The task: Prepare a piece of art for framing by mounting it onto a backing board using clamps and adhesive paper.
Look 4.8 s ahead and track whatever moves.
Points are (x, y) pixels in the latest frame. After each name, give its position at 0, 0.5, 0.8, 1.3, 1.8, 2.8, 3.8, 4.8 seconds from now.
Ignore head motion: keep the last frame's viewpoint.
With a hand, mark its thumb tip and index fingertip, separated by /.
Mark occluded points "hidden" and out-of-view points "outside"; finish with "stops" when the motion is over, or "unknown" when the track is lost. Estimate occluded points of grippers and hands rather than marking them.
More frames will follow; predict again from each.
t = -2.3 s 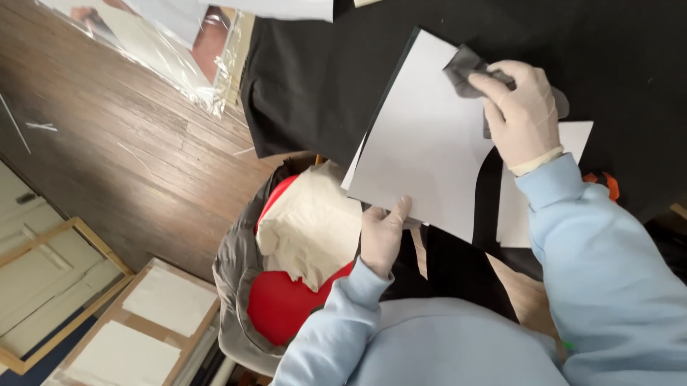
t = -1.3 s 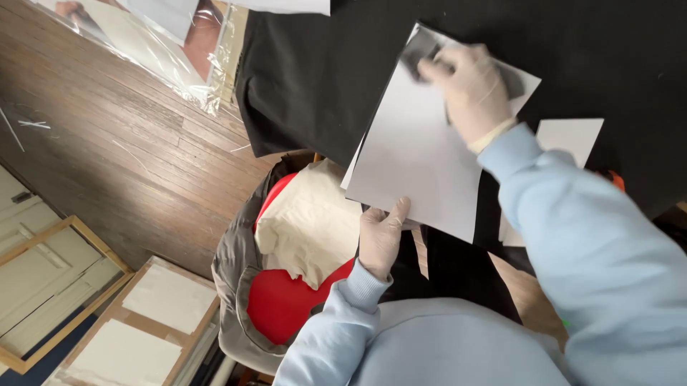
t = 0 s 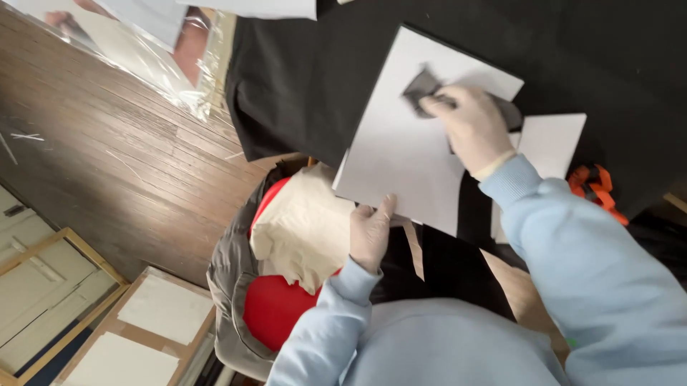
gray wiping cloth: (434, 94) (414, 112) (434, 106) (412, 120) (414, 86) (375, 123) (381, 111) (400, 64)
white sheet with dark backing board: (419, 134) (413, 133) (419, 136) (411, 129) (414, 132) (413, 136) (417, 131) (417, 119)
left hand: (390, 196)/(395, 211) (388, 200)/(395, 209) (389, 198)/(397, 209) (383, 198)/(390, 209) (381, 201)/(387, 207) (378, 205)/(384, 210) (376, 205)/(382, 210) (376, 193)/(381, 202)
right hand: (440, 114)/(425, 99) (434, 123)/(421, 111) (436, 115)/(435, 108) (434, 133)/(413, 122) (413, 108)/(415, 105) (399, 125)/(379, 115) (403, 123)/(383, 113) (419, 83)/(403, 76)

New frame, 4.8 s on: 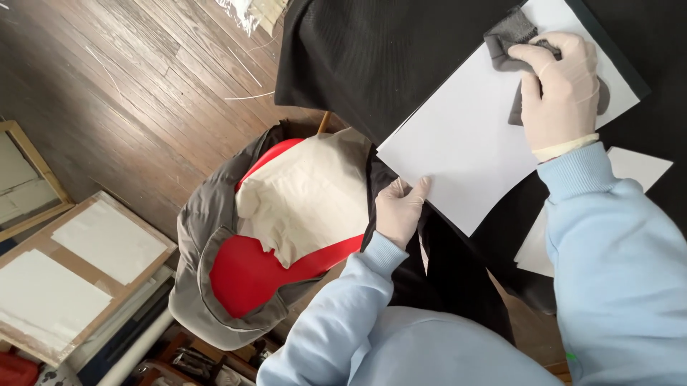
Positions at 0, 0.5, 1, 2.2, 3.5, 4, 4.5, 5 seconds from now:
gray wiping cloth: (517, 45) (437, 115) (471, 65) (489, 113) (561, 239) (589, 217) (543, 214) (604, 113)
stack of white paper strips: (623, 180) (623, 180) (623, 180) (623, 180) (620, 203) (662, 214) (677, 218) (677, 218)
orange spring clamps: (651, 233) (651, 233) (651, 233) (651, 233) (651, 233) (677, 246) (660, 248) (660, 248)
right hand: (528, 73)/(515, 59) (464, 128)/(445, 113) (481, 92)/(470, 76) (502, 134)/(491, 117) (538, 225)/(569, 225) (572, 205)/(596, 206) (539, 203)/(542, 186) (599, 132)/(619, 98)

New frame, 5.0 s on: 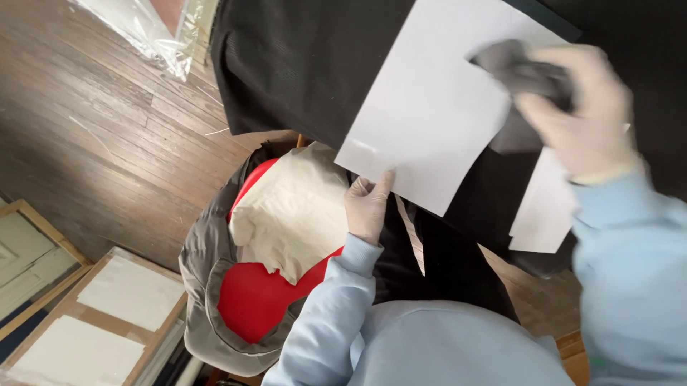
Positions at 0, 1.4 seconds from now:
gray wiping cloth: (521, 80) (421, 114)
right hand: (521, 100)/(529, 63) (435, 134)/(417, 123)

